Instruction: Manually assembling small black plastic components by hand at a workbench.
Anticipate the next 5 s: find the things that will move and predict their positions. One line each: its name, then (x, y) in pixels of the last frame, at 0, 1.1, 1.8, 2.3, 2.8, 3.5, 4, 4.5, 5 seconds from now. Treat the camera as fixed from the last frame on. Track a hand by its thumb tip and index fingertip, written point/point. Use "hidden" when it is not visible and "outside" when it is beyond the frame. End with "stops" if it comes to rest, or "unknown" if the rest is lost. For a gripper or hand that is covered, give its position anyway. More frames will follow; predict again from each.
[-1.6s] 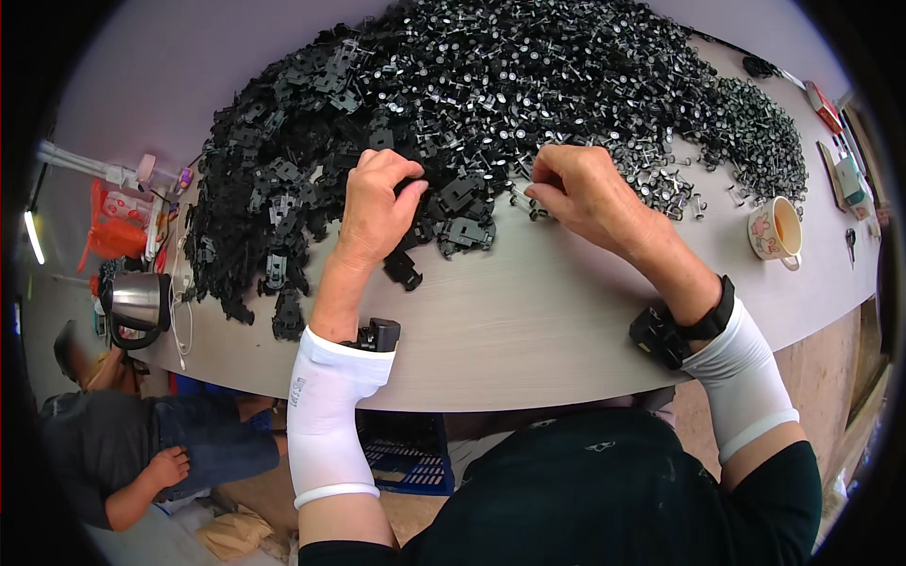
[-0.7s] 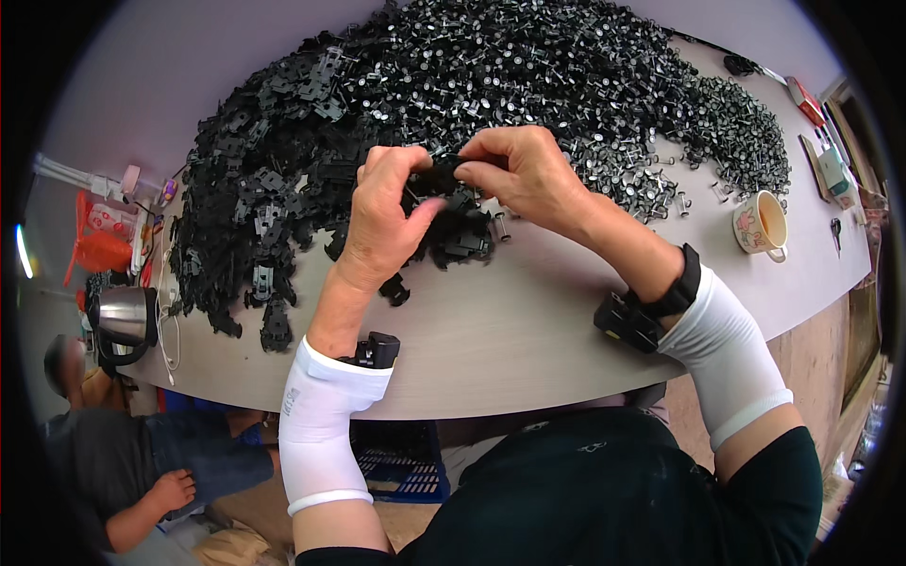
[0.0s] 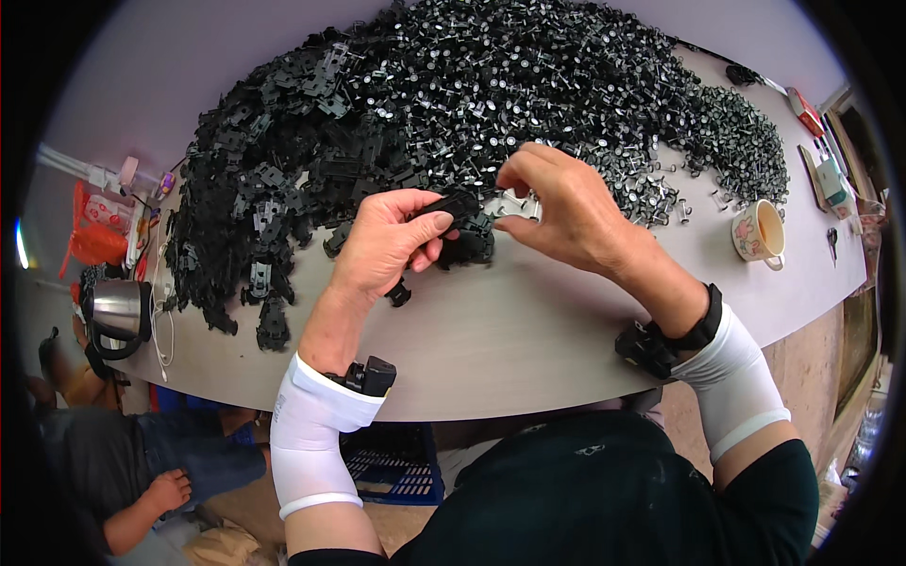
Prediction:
black plastic toy car chassis: (450, 209) (459, 231) (428, 209) (429, 221) (428, 207) (402, 186) (397, 192) (429, 215) (437, 220)
metal axle with two wheels: hidden hidden hidden hidden hidden (448, 261) (434, 273) (448, 209) (455, 214)
left hand: (444, 213)/(451, 203) (448, 231)/(467, 217) (433, 206)/(433, 195) (439, 229)/(434, 206) (427, 216)/(422, 200) (402, 191)/(417, 181) (384, 180)/(396, 168) (426, 207)/(437, 204) (427, 216)/(443, 208)
right hand: (509, 221)/(511, 191) (488, 239)/(478, 208) (461, 228)/(460, 204) (527, 195)/(516, 174) (471, 209)/(464, 188) (465, 275)/(445, 241) (451, 287)/(433, 253) (463, 228)/(449, 195) (468, 228)/(453, 201)

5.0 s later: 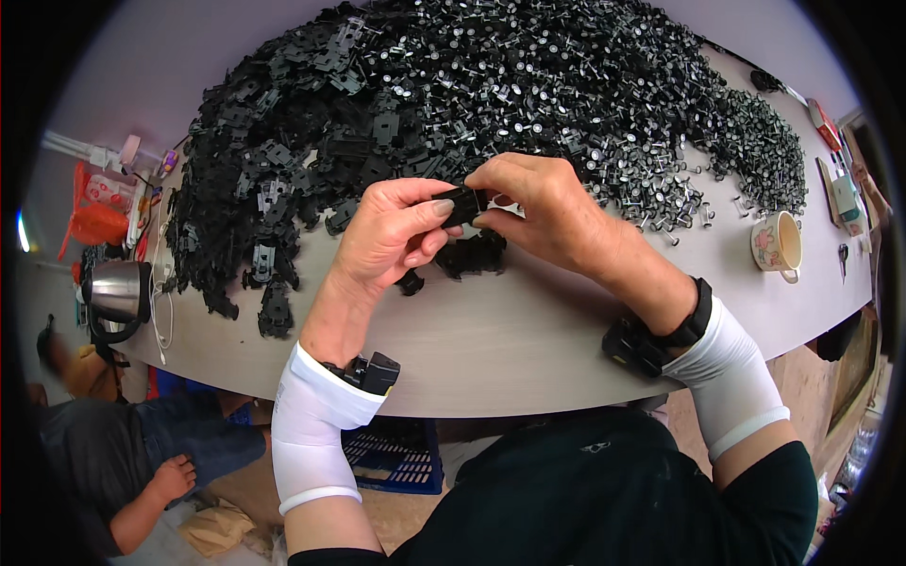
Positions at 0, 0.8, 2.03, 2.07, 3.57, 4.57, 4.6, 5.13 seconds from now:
black plastic toy car chassis: (457, 207) (437, 185) (423, 187) (430, 191) (386, 162) (406, 172) (408, 172) (420, 176)
black plastic toy car chassis: hidden (546, 182) (495, 175) (495, 175) hidden hidden hidden hidden
toy car motor with wheels: hidden hidden hidden hidden hidden (538, 259) (537, 254) (518, 215)
left hand: (447, 202)/(464, 194) (421, 185)/(412, 189) (406, 175)/(411, 166) (410, 178)/(416, 166) (363, 156)/(379, 126) (384, 161)/(401, 139) (384, 161)/(401, 139) (398, 174)/(407, 136)
right hand: (489, 217)/(476, 187) (577, 168)/(577, 153) (513, 154)/(506, 141) (531, 144)/(522, 127) (503, 187)/(506, 176) (534, 245)/(559, 248) (536, 238)/(561, 242) (530, 222)/(522, 206)

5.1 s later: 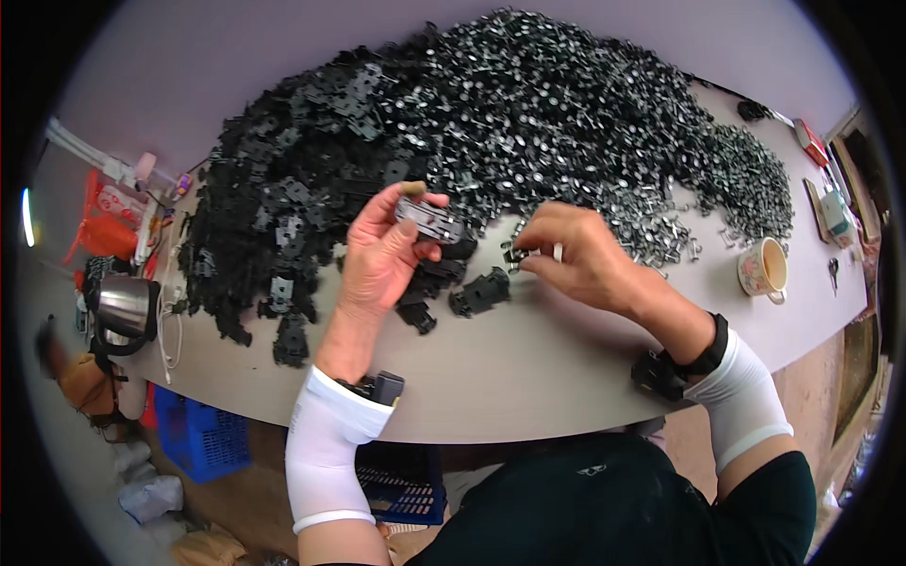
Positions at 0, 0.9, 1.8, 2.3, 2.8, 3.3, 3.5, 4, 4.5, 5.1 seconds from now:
black plastic toy car chassis: (429, 221) (436, 230) (457, 357) hidden hidden hidden hidden hidden hidden hidden
black plastic toy car chassis: hidden hidden (439, 278) (465, 259) (460, 255) (467, 260) (471, 262) (473, 270) (461, 267) (463, 256)
toy car motor with wheels: (517, 256) (444, 230) hidden hidden hidden hidden hidden hidden hidden hidden
metal axle with two wheels: hidden hidden (527, 249) hidden hidden hidden (527, 257) (502, 257) (474, 258) (481, 245)
left hand: (409, 219)/(417, 183) (455, 244)/(446, 190) (453, 261)/(454, 254) (460, 278)/(454, 266) (456, 254)/(467, 244) (465, 273)/(474, 254) (466, 274)/(473, 251) (466, 271)/(471, 260) (460, 254)/(464, 251) (465, 261)/(472, 268)
right hand: (527, 263)/(520, 248) (460, 239)/(460, 224) (479, 366)/(463, 344) (541, 249)/(530, 233) (493, 248)/(482, 246) (544, 254)/(552, 252) (549, 266)/(552, 260) (544, 278)/(546, 256) (482, 286)/(473, 256) (492, 260)/(473, 230)

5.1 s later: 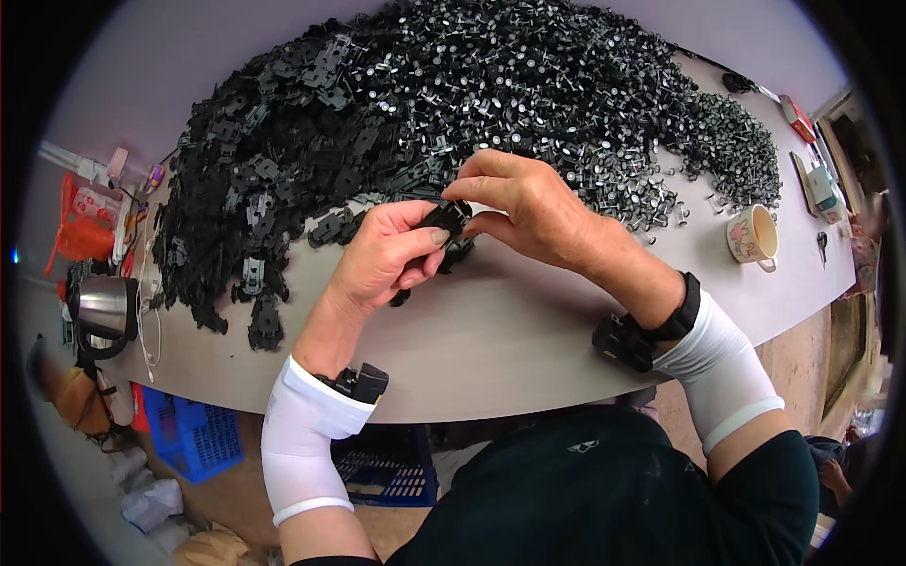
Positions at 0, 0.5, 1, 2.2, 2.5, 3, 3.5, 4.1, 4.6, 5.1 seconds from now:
black plastic toy car chassis: (443, 221) (440, 205) (411, 196) (435, 219) (439, 215) (420, 200) (438, 217) (413, 384) hidden hidden
black plastic toy car chassis: (455, 247) (455, 247) (455, 247) (455, 247) (455, 247) (455, 247) (455, 247) (455, 247) (449, 243) (464, 217)
left hand: (446, 226)/(453, 233) (443, 219)/(450, 189) (409, 194)/(421, 165) (416, 207)/(439, 193) (448, 233)/(447, 178) (451, 225)/(440, 163) (436, 203)/(452, 189) (415, 210)/(423, 208) (430, 231)/(437, 220) (452, 220)/(461, 213)
right hand: (474, 225)/(453, 193) (468, 217)/(460, 183) (534, 170)/(532, 156) (495, 225)/(477, 210) (502, 213)/(500, 202) (441, 210)/(445, 194) (439, 252)/(442, 181) (453, 394)/(406, 361) (483, 239)/(475, 226) (490, 214)/(476, 186)

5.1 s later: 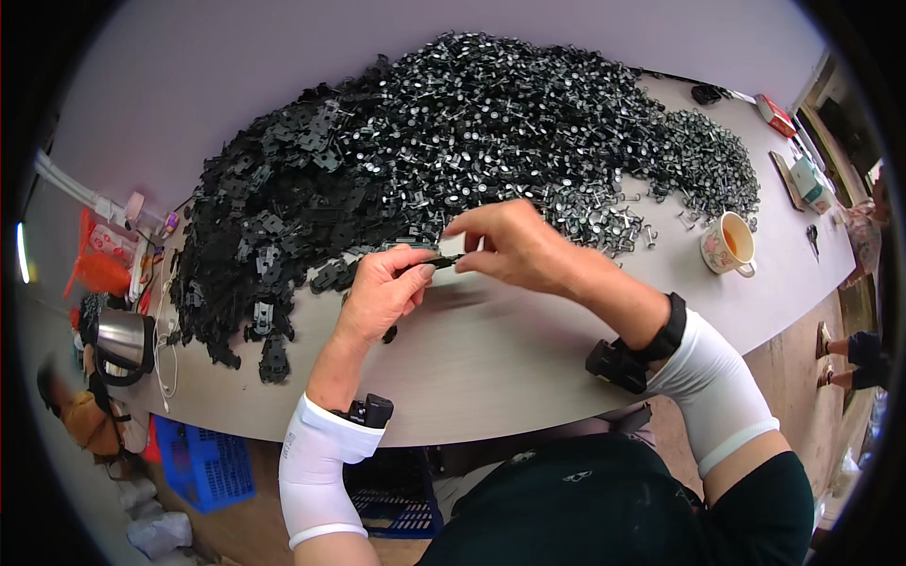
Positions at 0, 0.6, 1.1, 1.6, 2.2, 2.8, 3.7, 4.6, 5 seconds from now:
black plastic toy car chassis: (433, 263) (404, 257) (429, 263) (432, 264) (431, 267) (432, 249) (408, 247) (402, 249) (401, 244)
metal axle with two wheels: hidden (509, 248) (521, 313) (489, 288) (451, 257) hidden hidden hidden hidden
left hand: (431, 266)/(440, 260) (418, 258)/(422, 247) (427, 271)/(441, 261) (429, 271)/(442, 261) (429, 273)/(445, 265) (427, 261)/(434, 243) (425, 262)/(423, 239) (412, 254)/(416, 232) (407, 250)/(408, 225)
right hand: (463, 259)/(450, 235) (516, 235)/(511, 227) (516, 288)/(491, 255) (498, 390)/(473, 371) (463, 274)/(450, 248) (452, 270)/(448, 244) (478, 197)/(474, 185) (485, 262)/(489, 254) (448, 268)/(454, 250)

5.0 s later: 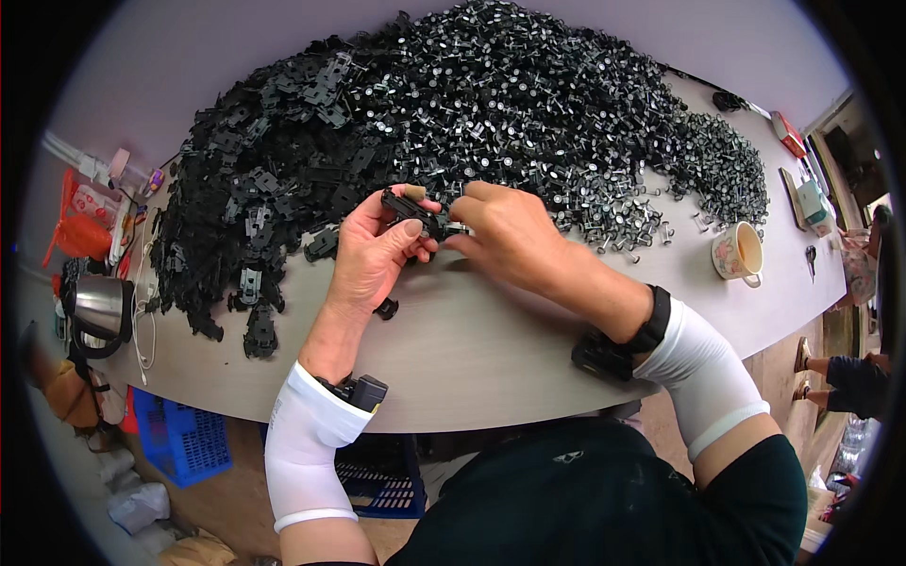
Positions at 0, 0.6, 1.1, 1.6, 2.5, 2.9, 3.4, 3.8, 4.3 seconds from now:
black plastic toy car chassis: (412, 214) (415, 218) (405, 220) (412, 226) (358, 392) (358, 392) (358, 392) (358, 392) (363, 427)
black plastic toy car chassis: hidden hidden hidden hidden (371, 287) (409, 304) (424, 303) (424, 303) (424, 312)
toy car motor with wheels: (452, 228) (468, 218) (414, 220) hidden hidden hidden hidden hidden hidden
left hand: (416, 221)/(418, 193) (428, 233)/(421, 180) (435, 232)/(420, 172) (415, 213)/(428, 204) (351, 247)/(364, 243) (354, 258)/(363, 213) (371, 250)/(373, 228) (422, 282)/(431, 263) (360, 412)/(370, 398)
right hand: (457, 243)/(465, 224) (483, 223)/(478, 210) (430, 223)/(424, 211) (448, 216)/(449, 194) (395, 322)/(394, 305) (450, 325)/(437, 328) (477, 312)/(455, 320) (448, 323)/(450, 296) (464, 318)/(450, 299)

